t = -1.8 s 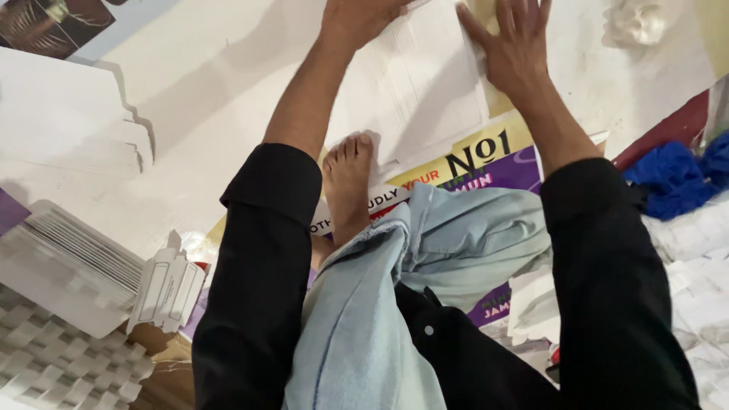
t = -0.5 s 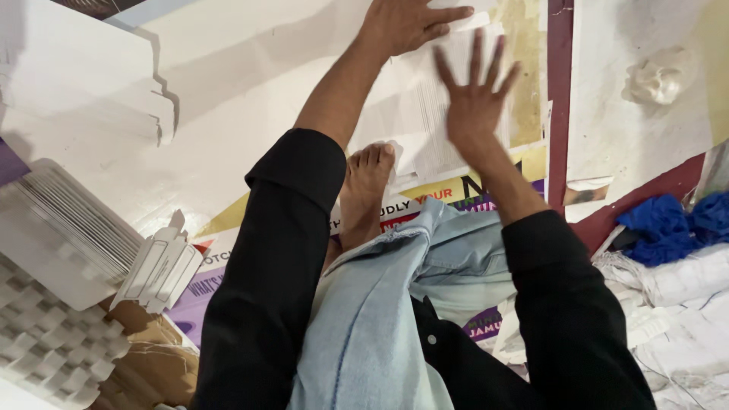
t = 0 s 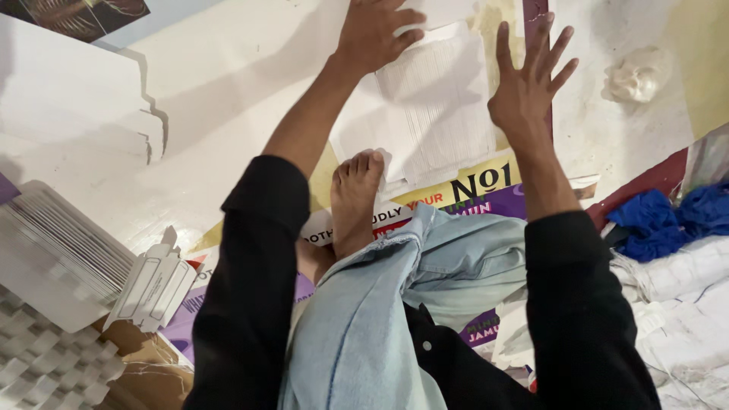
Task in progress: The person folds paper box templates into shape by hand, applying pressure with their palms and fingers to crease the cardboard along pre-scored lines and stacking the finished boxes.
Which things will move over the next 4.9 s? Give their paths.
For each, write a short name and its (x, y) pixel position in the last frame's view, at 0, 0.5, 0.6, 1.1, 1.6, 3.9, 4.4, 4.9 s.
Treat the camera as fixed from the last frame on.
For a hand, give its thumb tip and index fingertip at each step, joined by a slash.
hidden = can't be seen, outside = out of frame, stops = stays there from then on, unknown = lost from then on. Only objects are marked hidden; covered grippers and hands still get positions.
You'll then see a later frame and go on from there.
left hand: (423, 38)/(424, 18) (413, 43)/(412, 29) (409, 41)/(408, 29) (396, 34)/outside (373, 30)/outside unknown
right hand: (515, 94)/(503, 40) (466, 108)/(435, 62) (481, 92)/(461, 45) (439, 97)/(402, 65) (491, 100)/(455, 45) (469, 163)/(523, 147) (481, 151)/(451, 117) (497, 97)/(469, 69)

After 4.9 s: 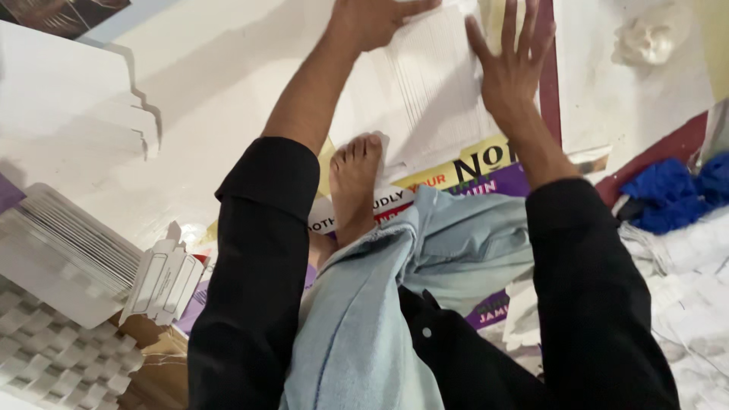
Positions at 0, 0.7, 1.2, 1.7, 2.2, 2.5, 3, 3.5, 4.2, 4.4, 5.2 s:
fanned stack of white box templates: (416, 85) (415, 88) (425, 81) (434, 81) (427, 82) (427, 81) (434, 81) (425, 79) outside outside outside
right hand: (506, 69)/(474, 40) (439, 83)/(404, 39) (507, 121)/(563, 88) (451, 154)/(494, 149) (442, 149)/(500, 144) (442, 144)/(510, 142) (442, 149)/(506, 136) (459, 135)/(517, 109) (514, 111)/(567, 106) (517, 110)/(573, 107) (514, 116)/(571, 107)

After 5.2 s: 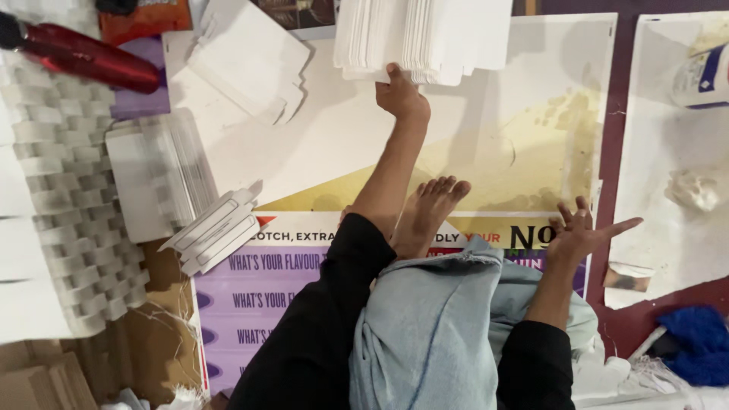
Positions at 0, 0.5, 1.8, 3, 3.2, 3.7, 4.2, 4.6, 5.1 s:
fanned stack of white box templates: (421, 32) (402, 17) outside stops
blue cloth: (695, 344) (695, 344) (695, 344) outside outside outside stops
bundle of folded white box blanks: (632, 401) (632, 401) (632, 401) (632, 401) (632, 401) (632, 401) (632, 401) outside outside
left hand: (391, 65)/(393, 63) (396, 55)/(391, 51) (535, 190)/(533, 178) (540, 194)/(535, 184) (540, 196)/(535, 187) (532, 191)/(527, 181) (537, 195)/(536, 186) (533, 194)/(531, 184) (530, 193)/(530, 184)
right hand: (585, 210)/(638, 221) (607, 208)/(617, 183) (666, 261)/(685, 251) (717, 347)/(728, 345) outside unknown

